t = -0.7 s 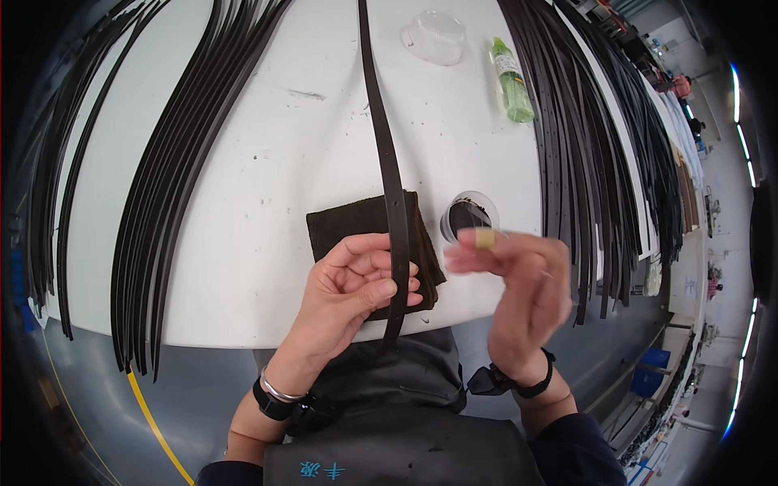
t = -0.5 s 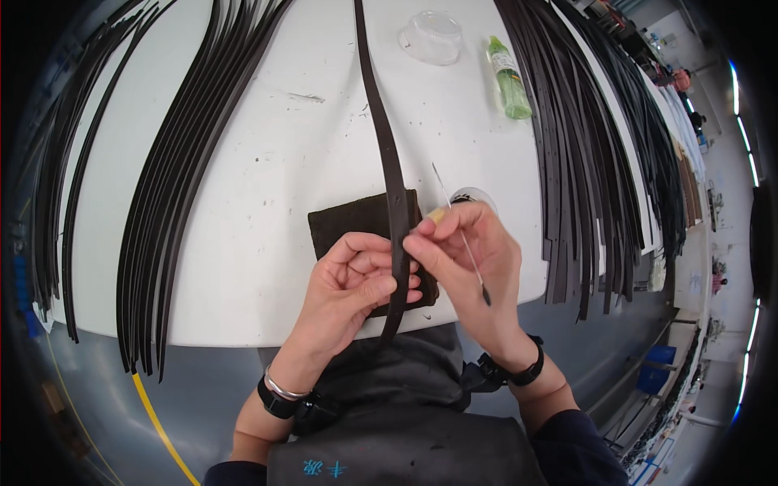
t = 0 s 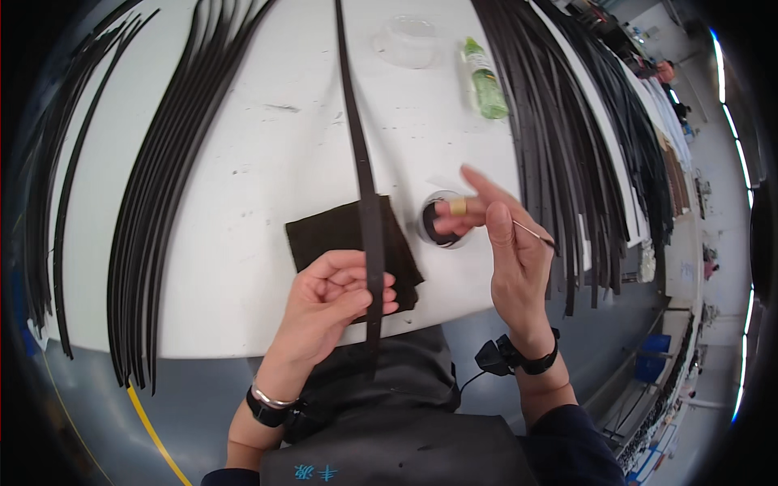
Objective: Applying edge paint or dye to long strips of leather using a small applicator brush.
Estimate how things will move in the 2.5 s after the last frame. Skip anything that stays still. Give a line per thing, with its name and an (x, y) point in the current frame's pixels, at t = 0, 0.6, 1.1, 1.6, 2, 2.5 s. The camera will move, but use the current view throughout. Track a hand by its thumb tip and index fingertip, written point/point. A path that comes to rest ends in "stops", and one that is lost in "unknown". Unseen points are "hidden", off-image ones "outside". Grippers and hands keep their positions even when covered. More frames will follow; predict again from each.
thin metal applicator with black tip: (515, 222) (476, 225) (510, 224) (493, 249) (460, 292) (453, 299)
right hand: (491, 204)/(460, 189) (460, 217)/(463, 227) (494, 214)/(488, 234) (510, 232)/(467, 258) (422, 285)/(428, 285) (405, 296)/(417, 286)

